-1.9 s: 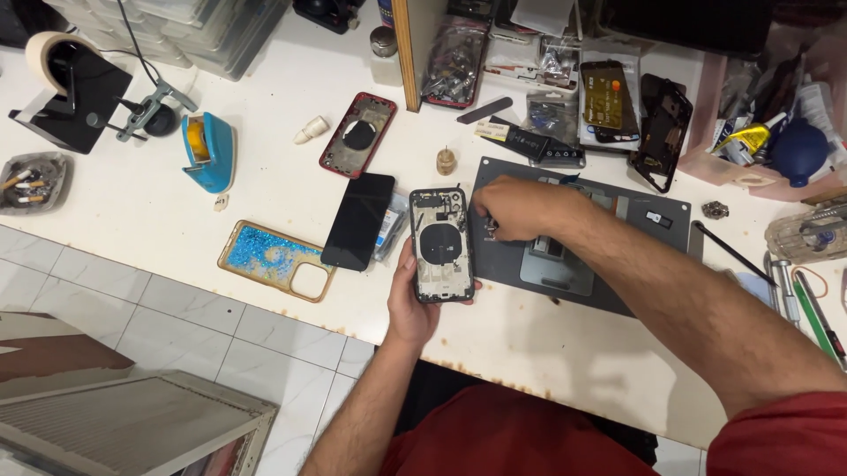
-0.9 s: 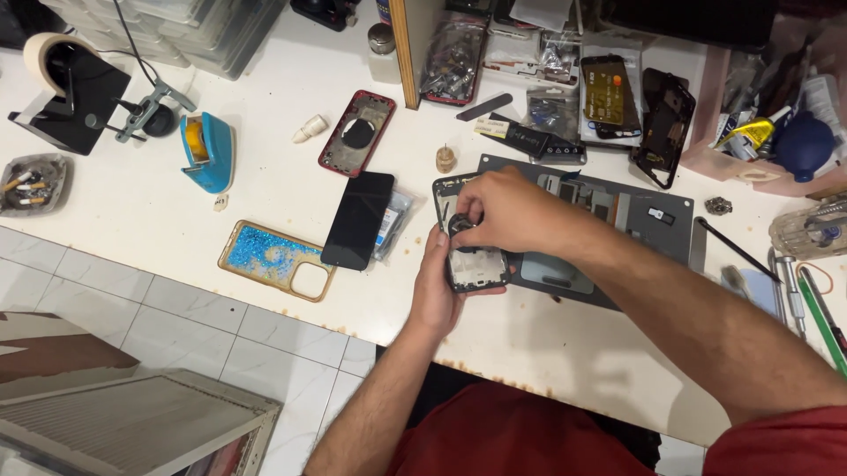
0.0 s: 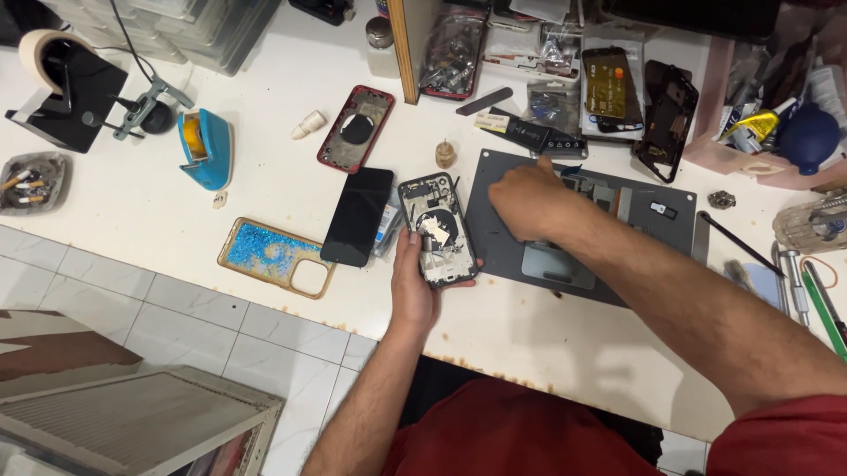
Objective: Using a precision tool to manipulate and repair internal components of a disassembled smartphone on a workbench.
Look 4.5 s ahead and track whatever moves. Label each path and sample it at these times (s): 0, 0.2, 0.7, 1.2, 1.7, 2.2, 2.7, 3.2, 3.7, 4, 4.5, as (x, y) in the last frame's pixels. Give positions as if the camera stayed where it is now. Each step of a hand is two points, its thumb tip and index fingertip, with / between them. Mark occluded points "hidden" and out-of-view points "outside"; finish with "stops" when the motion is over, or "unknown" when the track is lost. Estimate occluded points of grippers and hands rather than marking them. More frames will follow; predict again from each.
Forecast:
black phone housing with charging coil: (437, 230) (437, 231) (438, 231) (439, 231) (484, 231) (519, 215) (536, 183) outside outside outside outside
bunch of small metal phone brackets: (434, 230) (435, 231) (435, 231) (436, 231) (477, 229) (515, 210) (530, 178) hidden hidden hidden hidden
left hand: (413, 233)/(426, 215) (416, 234)/(429, 216) (416, 234)/(426, 215) (424, 234)/(430, 214) (467, 229)/(480, 204) (493, 210)/(504, 191) (494, 203)/(503, 181) (492, 262)/(480, 244) (491, 262)/(474, 235) stops
right hand: (529, 229)/(519, 222) (504, 236)/(497, 231) (496, 231)/(495, 226) (495, 229)/(498, 223) (495, 220)/(480, 213) (557, 220)/(541, 212) (571, 186)/(554, 181) (590, 0)/(585, 2) outside outside outside

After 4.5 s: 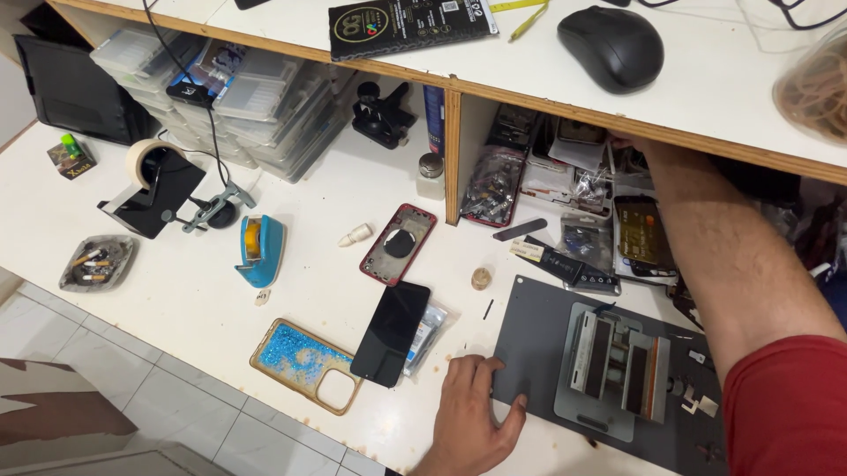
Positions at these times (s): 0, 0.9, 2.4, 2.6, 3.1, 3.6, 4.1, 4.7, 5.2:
open phone chassis with internal components: hidden hidden hidden hidden (565, 169) (647, 338) (630, 379) stops
small clear plastic parts bag: hidden hidden hidden hidden (564, 164) (646, 332) (628, 376) (628, 376) (615, 368)
left hand: (521, 398)/(502, 365) (518, 395)/(500, 366) (516, 394)/(500, 367) (514, 394)/(499, 367) (514, 389)/(502, 366) (579, 412)/(572, 409) (583, 421)/(594, 450) (581, 421)/(594, 432) (580, 419)/(592, 429)
right hand: (560, 125)/(557, 136) (522, 129)/(515, 125) (535, 130)/(536, 126) (545, 135)/(549, 136) (591, 204)/(603, 220) (651, 392)/(667, 406) (627, 430)/(636, 452) (659, 397)/(656, 383) (639, 366)/(637, 355)

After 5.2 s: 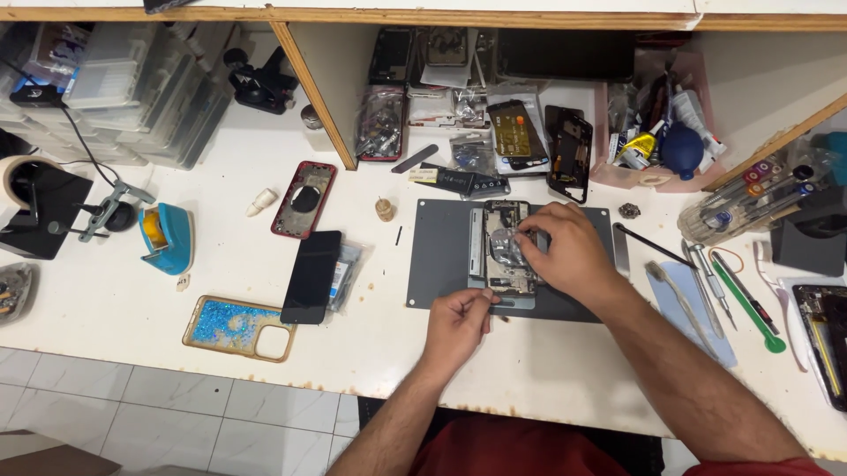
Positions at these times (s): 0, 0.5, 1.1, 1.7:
small clear plastic parts bag: (507, 245) (516, 244) (524, 239) (518, 234)
left hand: (487, 295)/(499, 301) (474, 294)/(482, 308) (486, 291)/(495, 294) (508, 260)/(510, 247)
right hand: (523, 236)/(521, 228) (532, 235)/(526, 232) (540, 220)/(535, 217) (537, 214)/(536, 208)

